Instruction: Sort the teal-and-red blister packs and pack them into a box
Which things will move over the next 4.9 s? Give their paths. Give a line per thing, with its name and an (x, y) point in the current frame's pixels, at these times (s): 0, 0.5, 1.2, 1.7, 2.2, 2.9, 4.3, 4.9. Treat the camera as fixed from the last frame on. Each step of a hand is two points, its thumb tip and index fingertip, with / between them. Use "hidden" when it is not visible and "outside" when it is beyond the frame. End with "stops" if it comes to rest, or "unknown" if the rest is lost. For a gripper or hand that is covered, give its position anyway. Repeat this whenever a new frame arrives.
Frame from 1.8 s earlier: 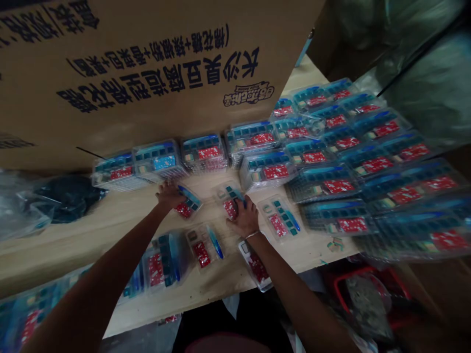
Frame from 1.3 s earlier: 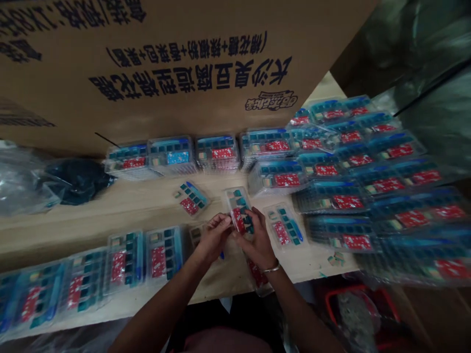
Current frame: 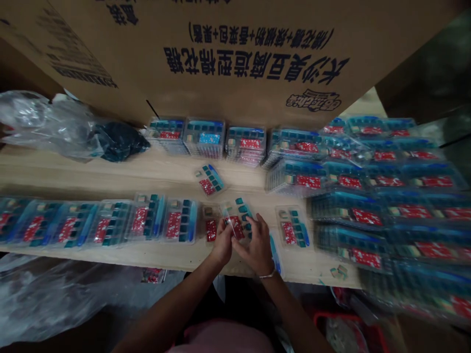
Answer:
teal-and-red blister pack: (239, 221) (241, 228) (244, 197) stops
teal-and-red blister pack: (293, 227) (293, 227) (293, 227) (293, 227) (293, 227) (293, 227) (293, 227) (281, 229)
teal-and-red blister pack: (273, 255) (273, 255) (273, 255) (260, 237) (282, 247) (217, 215) hidden hidden
partly filled blister pack with red sachet: (213, 224) (213, 224) (221, 243) (220, 238) (225, 244) (202, 263) (206, 264) (213, 270)
left hand: (233, 219)/(233, 217) (239, 235)/(240, 227) (220, 271)/(230, 259) (218, 264)/(230, 256) (223, 270)/(234, 265) (203, 294)/(214, 284) (206, 289)/(218, 285) (213, 294)/(225, 288)
right hand: (234, 237)/(245, 217) (236, 246)/(250, 226) (237, 212)/(249, 198) (246, 239)/(262, 221) (264, 253)/(284, 234) (206, 230)/(219, 207) (249, 219)/(266, 205) (269, 238)/(285, 221)

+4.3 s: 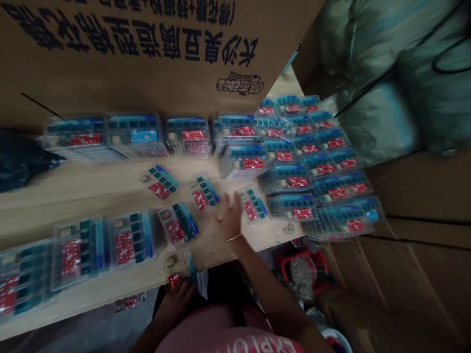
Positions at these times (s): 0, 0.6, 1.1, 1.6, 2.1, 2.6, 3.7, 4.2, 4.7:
teal-and-red blister pack: (160, 182) (160, 182) (160, 182) (157, 180) (168, 192) (235, 213) (176, 233) (177, 232) (175, 229)
teal-and-red blister pack: (252, 205) (241, 213) (174, 226) (175, 234) (175, 234) (175, 234) hidden hidden hidden
partly filled blister pack with red sachet: (180, 271) (189, 274) (188, 275) (184, 275) (184, 276) (186, 277) (184, 280) stops
left hand: (185, 296)/(196, 285) (192, 298)/(204, 285) (195, 298)/(203, 287) (192, 303)/(200, 289) (193, 301)/(200, 289) (187, 299)/(200, 285) (188, 304)/(199, 288) (187, 301)/(197, 285) (192, 302)/(198, 289)
right hand: (210, 215)/(223, 196) (232, 225)/(243, 205) (169, 232)/(182, 210) (152, 200)/(156, 176) (166, 212)/(168, 186) (227, 224)/(240, 209) (169, 259)/(171, 230) (190, 238)/(200, 217) (195, 244)/(196, 237)

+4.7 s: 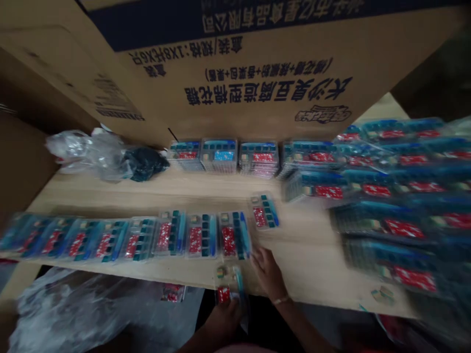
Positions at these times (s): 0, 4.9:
right hand: (252, 257)/(253, 250) outside

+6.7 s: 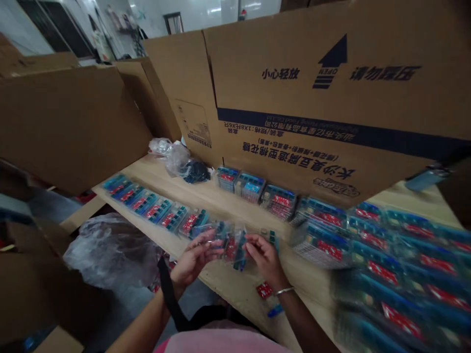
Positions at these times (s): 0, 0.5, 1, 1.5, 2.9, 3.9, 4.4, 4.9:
clear empty plastic tray: (232, 242) (206, 223) (221, 202) hidden hidden hidden hidden (215, 221)
small teal sachet: hidden hidden hidden hidden hidden (222, 197) (205, 207) (202, 201)
left hand: (212, 244)/(215, 232) (202, 220)/(206, 212) (174, 180)/(173, 177) (171, 177)/(172, 173) (175, 178)/(177, 178) (219, 198)/(222, 200) (204, 208)/(206, 208) (200, 202)/(202, 200)
right hand: (246, 244)/(243, 239) (214, 214)/(206, 206) (214, 194)/(210, 191) (184, 168)/(180, 171) (190, 172)/(187, 172) (227, 202)/(226, 201) (205, 207)/(206, 209) (203, 204)/(202, 203)

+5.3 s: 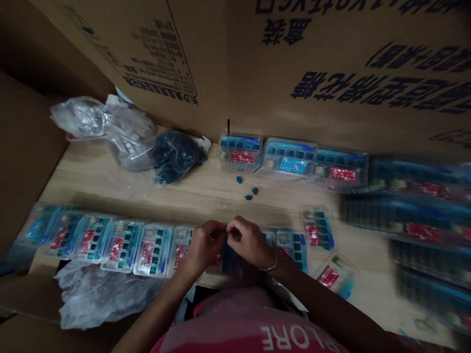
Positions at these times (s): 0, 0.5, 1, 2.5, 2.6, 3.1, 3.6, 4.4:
small teal sachet: (225, 232) (227, 236) (230, 233) (209, 199) (203, 199) (153, 182) hidden hidden
left hand: (222, 235)/(227, 233) (225, 240)/(231, 236) (228, 235)/(230, 234) (209, 204)/(211, 200) (198, 201)/(200, 197) (150, 179)/(157, 178) (153, 168)/(156, 169) (162, 182)/(158, 182)
right hand: (232, 234)/(228, 234) (233, 238)/(229, 238) (234, 234)/(231, 235) (207, 201)/(209, 201) (201, 197)/(202, 199) (226, 200)/(225, 202) (231, 203)/(229, 205) (217, 201)/(214, 201)

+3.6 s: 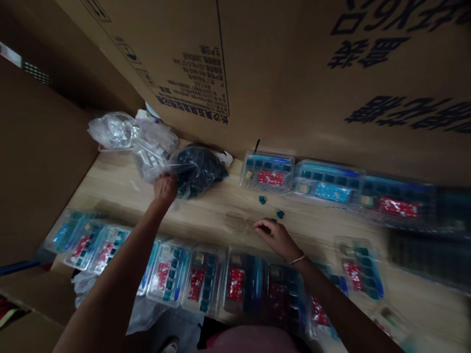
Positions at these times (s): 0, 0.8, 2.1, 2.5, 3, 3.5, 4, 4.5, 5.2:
clear empty plastic tray: (240, 225) (240, 225) hidden (231, 221) (234, 221) (236, 225) (238, 232) stops
small teal sachet: hidden (184, 201) (233, 256) (225, 219) (230, 221) stops
small teal sachet: (262, 200) (262, 200) (262, 200) (262, 200) (262, 198) (244, 222) (245, 241) (250, 244) (247, 252)
left hand: (175, 181)/(177, 182) (186, 201)/(181, 201) (227, 258)/(233, 255) (215, 225)/(220, 220) (218, 224)/(221, 222) (245, 226)/(244, 219) (243, 245)/(243, 240) (249, 249)/(248, 235) (249, 252)/(244, 244)
right hand: (256, 228)/(253, 229) (243, 227)/(239, 225) (235, 257)/(237, 254) (232, 224)/(229, 225) (257, 207)/(252, 207) (245, 227)/(246, 223) (246, 247)/(246, 250) (253, 251)/(253, 254) (249, 257)/(252, 250)

